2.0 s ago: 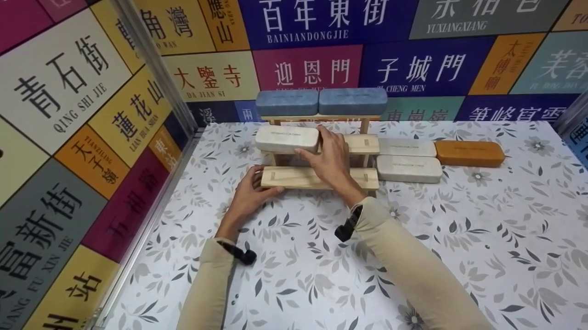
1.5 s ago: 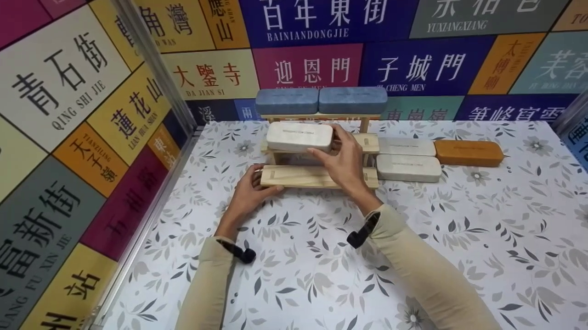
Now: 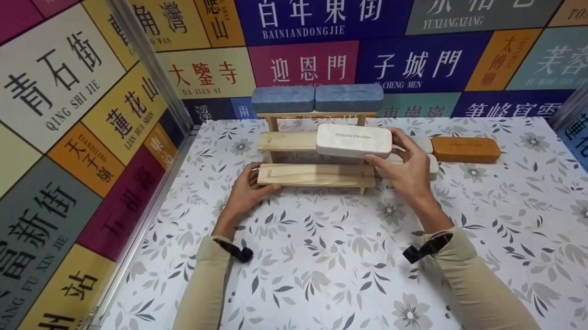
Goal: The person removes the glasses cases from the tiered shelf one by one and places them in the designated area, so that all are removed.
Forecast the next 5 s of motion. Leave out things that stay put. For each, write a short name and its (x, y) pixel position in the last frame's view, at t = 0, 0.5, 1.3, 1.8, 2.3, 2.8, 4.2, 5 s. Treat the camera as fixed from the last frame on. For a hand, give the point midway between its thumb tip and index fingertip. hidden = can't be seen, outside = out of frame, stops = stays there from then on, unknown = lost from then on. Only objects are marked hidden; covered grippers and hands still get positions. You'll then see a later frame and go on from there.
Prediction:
white glasses case: (355, 141) (376, 141) (419, 141) (446, 140) (466, 145) (481, 157) (474, 169) (473, 169)
right hand: (384, 137) (406, 139) (449, 142) (477, 139) (499, 145) (512, 157) (503, 163) (502, 163)

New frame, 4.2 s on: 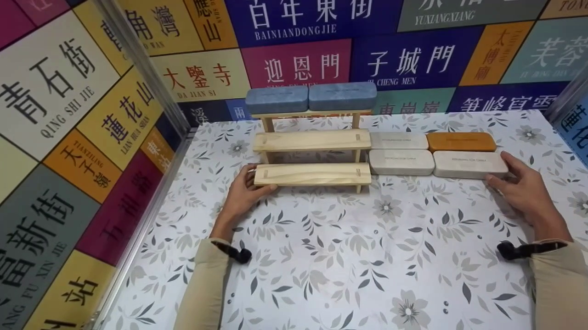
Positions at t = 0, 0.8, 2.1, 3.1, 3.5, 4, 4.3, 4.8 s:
right hand: (499, 157) (498, 156) (441, 135) (385, 106) (379, 96) (374, 90) stops

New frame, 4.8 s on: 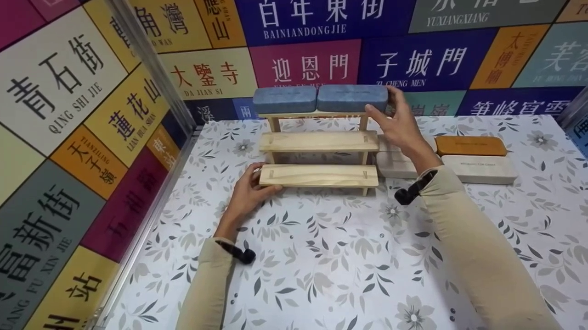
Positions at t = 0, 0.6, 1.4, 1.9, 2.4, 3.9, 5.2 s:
blue glasses case: (353, 98) (372, 106) (400, 124) (420, 142) (427, 163) (417, 191) (418, 187)
right hand: (382, 93) (401, 103) (431, 126) (451, 143) (457, 159) (444, 187) (443, 185)

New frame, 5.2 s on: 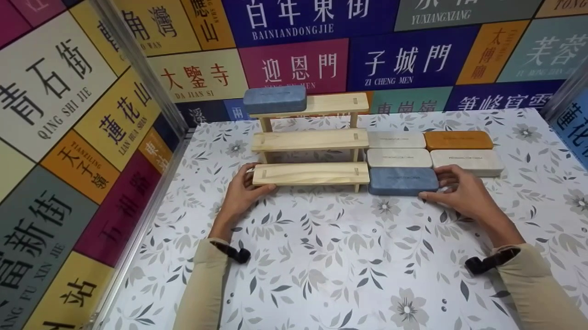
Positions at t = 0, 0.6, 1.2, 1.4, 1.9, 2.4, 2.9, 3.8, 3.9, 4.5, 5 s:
right hand: (433, 179) (431, 180) (429, 170) (426, 162) (388, 146) (348, 124) (328, 108) (306, 92) stops

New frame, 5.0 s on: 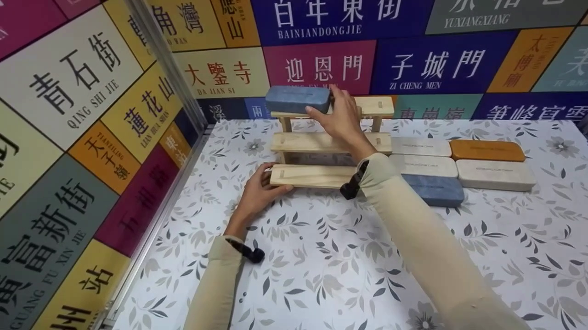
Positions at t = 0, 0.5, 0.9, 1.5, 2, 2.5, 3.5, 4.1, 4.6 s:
blue glasses case: (299, 100) (299, 100) (306, 97) (332, 104) (368, 113) (404, 133) (465, 158) (481, 173) (498, 184)
right hand: (325, 92) (323, 93) (332, 91) (364, 99) (402, 110) (439, 130) (504, 156) (519, 170) (534, 180)

